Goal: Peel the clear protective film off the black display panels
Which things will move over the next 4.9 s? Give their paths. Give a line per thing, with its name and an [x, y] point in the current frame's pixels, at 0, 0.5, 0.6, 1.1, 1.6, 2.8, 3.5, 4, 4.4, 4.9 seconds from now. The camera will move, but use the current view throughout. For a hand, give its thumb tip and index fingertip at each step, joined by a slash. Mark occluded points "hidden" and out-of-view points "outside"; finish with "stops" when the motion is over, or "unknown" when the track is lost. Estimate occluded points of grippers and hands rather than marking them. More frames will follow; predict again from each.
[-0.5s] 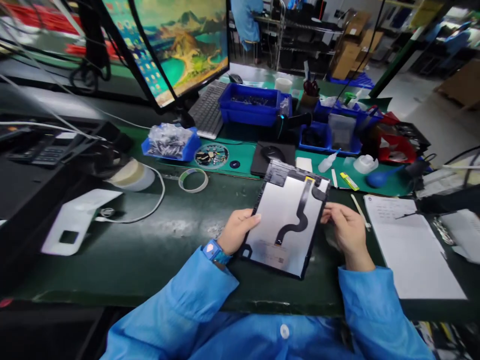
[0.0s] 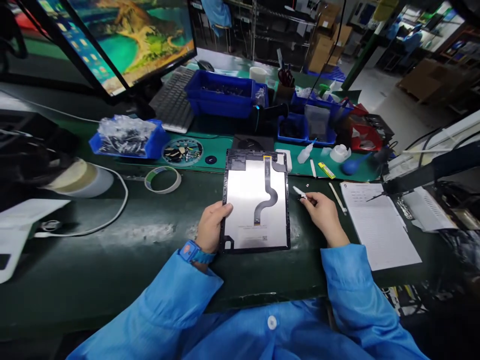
black display panel with silver back: [256, 202] [274, 218] [275, 222] [275, 226] [273, 224] [272, 219] [283, 208] [323, 237] [296, 239] [269, 242]
left hand: [235, 206]/[232, 214] [251, 220]/[248, 229] [252, 222]/[247, 232] [253, 225]/[246, 237] [253, 221]/[247, 231] [253, 218]/[250, 226] [249, 209]/[245, 212] [256, 231]/[262, 205] [256, 215]/[261, 208] [253, 207]/[273, 223]
right hand: [301, 199]/[300, 198] [314, 190]/[319, 180] [325, 190]/[314, 188] [314, 194]/[306, 203] [311, 196]/[308, 208] [301, 202]/[294, 193] [298, 204]/[284, 204] [261, 243]/[255, 253] unknown

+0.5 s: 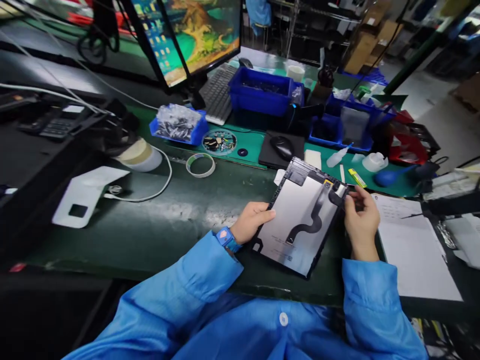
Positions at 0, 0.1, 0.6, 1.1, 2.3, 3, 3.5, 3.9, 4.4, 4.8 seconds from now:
black display panel with silver back: [299, 217] [301, 220] [302, 224] [299, 222] [299, 217] [312, 208] [354, 244] [322, 242] [292, 239] [289, 237]
left hand: [282, 214]/[274, 222] [282, 216]/[273, 225] [283, 219]/[272, 229] [282, 216]/[274, 225] [282, 212]/[277, 220] [283, 202]/[274, 206] [287, 225]/[294, 202] [285, 211]/[288, 205] [281, 202]/[298, 221] [286, 228]/[290, 227]
right hand: [344, 195]/[350, 187] [360, 197]/[344, 194] [348, 200]/[335, 208] [344, 200]/[336, 213] [332, 206]/[322, 196] [329, 206]/[311, 205] [285, 238]/[276, 247] unknown

